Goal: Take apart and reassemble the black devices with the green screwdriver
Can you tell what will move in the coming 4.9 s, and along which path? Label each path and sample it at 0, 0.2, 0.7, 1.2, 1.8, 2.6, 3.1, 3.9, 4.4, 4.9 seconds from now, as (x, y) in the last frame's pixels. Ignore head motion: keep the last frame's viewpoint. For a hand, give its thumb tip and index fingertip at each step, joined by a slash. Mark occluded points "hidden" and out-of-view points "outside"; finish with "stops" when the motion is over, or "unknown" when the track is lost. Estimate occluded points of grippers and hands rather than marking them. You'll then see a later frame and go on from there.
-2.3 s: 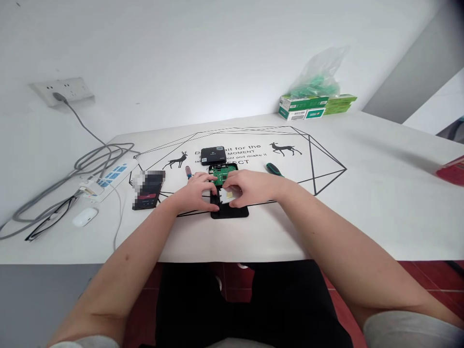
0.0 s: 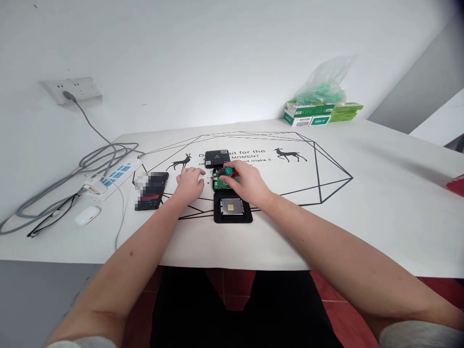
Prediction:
green and black screwdriver: (227, 172) (230, 168) (233, 162) (234, 164) (233, 164) (226, 174) (224, 175) (226, 173) stops
left hand: (200, 180)/(205, 176) (203, 180)/(206, 176) (210, 178)/(210, 179) (208, 178)/(212, 180) (209, 180)/(213, 184) (222, 200)/(222, 204) (220, 200)/(223, 205) (198, 180)/(205, 180) (201, 183)/(209, 181) (202, 183)/(211, 185)
right hand: (221, 177)/(222, 170) (225, 170)/(228, 163) (233, 159)/(240, 157) (233, 158)/(243, 157) (233, 161)/(239, 159) (231, 172)/(220, 148) (226, 176)/(216, 156) (230, 168)/(223, 155) (226, 170)/(236, 161) (229, 170)/(222, 157)

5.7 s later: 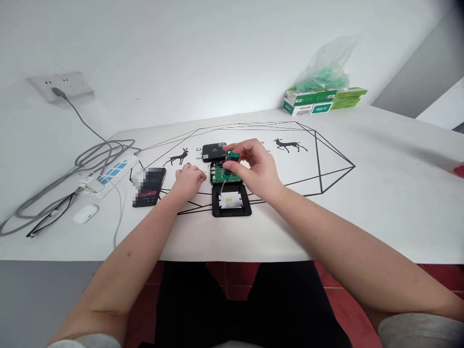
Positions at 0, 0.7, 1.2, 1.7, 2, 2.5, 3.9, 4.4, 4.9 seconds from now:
green and black screwdriver: (228, 166) (226, 167) (223, 168) (223, 168) (225, 168) (223, 169) (234, 153) (227, 167) (220, 176)
left hand: (200, 178)/(206, 181) (200, 178)/(205, 182) (201, 178)/(206, 181) (200, 178)/(207, 182) (201, 178)/(206, 182) (200, 178)/(206, 182) (214, 181)/(214, 185) (220, 202)/(219, 201) (219, 208)/(221, 210)
right hand: (222, 164)/(232, 155) (226, 161)/(228, 153) (224, 164)/(222, 152) (228, 160)/(222, 153) (222, 167)/(226, 157) (227, 167)/(219, 156) (233, 156)/(243, 131) (225, 172)/(226, 148) (221, 181)/(214, 160)

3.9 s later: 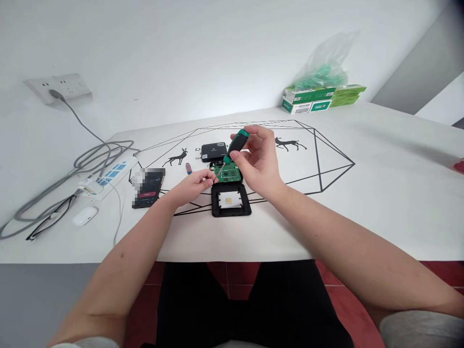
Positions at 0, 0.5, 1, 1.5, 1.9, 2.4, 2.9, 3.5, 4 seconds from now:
green and black screwdriver: (233, 152) (226, 167) (219, 175) stops
left hand: (213, 181)/(214, 184) (219, 202)/(218, 200) (218, 208)/(221, 209) (219, 208)/(222, 209) (219, 206)/(219, 206) (195, 172)/(200, 171) (194, 175)/(198, 170) (191, 175)/(195, 174) (194, 173)/(195, 174)
right hand: (232, 156)/(241, 130) (223, 172)/(225, 148) (220, 180)/(212, 160) (228, 170)/(213, 160) (220, 176)/(226, 161) (224, 171)/(219, 161) (226, 166)/(220, 158) (222, 172)/(218, 160) (224, 168)/(221, 159)

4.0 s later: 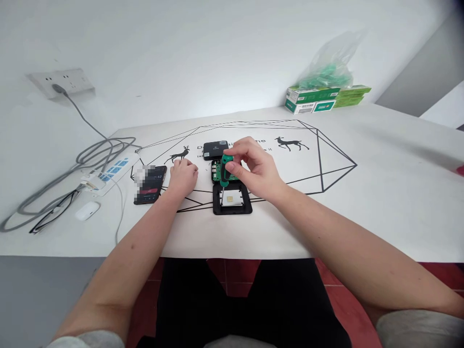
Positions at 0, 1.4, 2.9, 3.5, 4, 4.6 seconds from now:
green and black screwdriver: (225, 175) (228, 176) (236, 153) (239, 148) (236, 152) (236, 152)
left hand: (195, 171)/(197, 172) (194, 173)/(199, 175) (208, 173)/(212, 177) (215, 179)/(217, 181) stops
right hand: (227, 166)/(223, 157) (222, 170)/(230, 159) (231, 156)/(242, 130) (235, 153)/(252, 124) (232, 160)/(248, 130) (233, 163)/(246, 134)

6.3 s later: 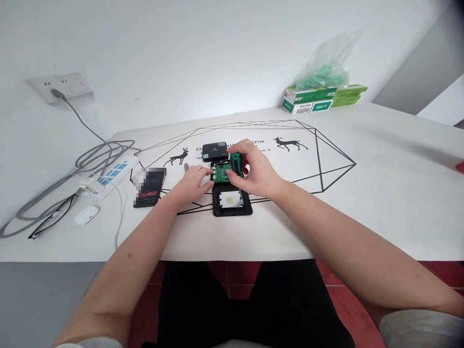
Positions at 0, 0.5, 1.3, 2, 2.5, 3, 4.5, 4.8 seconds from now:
right hand: (230, 172)/(224, 153) (232, 161)/(231, 152) (242, 154)/(236, 153) (240, 154)/(237, 156) (245, 149)/(234, 148) (232, 158)/(240, 152) (241, 154)/(228, 155) (227, 164)/(238, 153)

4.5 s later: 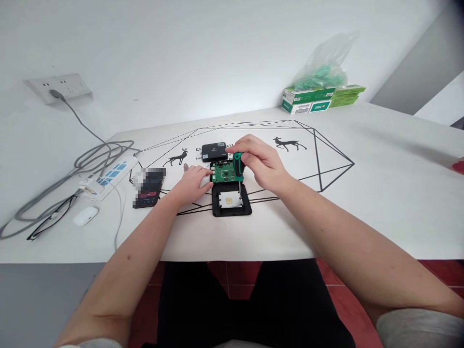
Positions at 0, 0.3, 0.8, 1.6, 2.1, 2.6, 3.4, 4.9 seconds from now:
green and black screwdriver: (239, 169) (240, 168) (237, 170) (240, 167) (257, 151) (257, 154) (258, 159) (258, 159)
black plastic device cover: (232, 201) (232, 201) (232, 201) (231, 201) (231, 201) (224, 167) (226, 172) (229, 179)
left hand: (210, 183)/(213, 177) (210, 183)/(214, 177) (211, 184)/(215, 178) (237, 209)/(233, 202) (238, 210)/(232, 202) (228, 171)/(222, 163) (218, 184)/(215, 167) (206, 174)/(207, 176)
right hand: (240, 154)/(227, 155) (226, 164)/(238, 153) (237, 158)/(234, 159) (235, 159)/(239, 156) (249, 149)/(252, 138) (244, 154)/(245, 150) (229, 186)/(222, 163) (245, 164)/(254, 156)

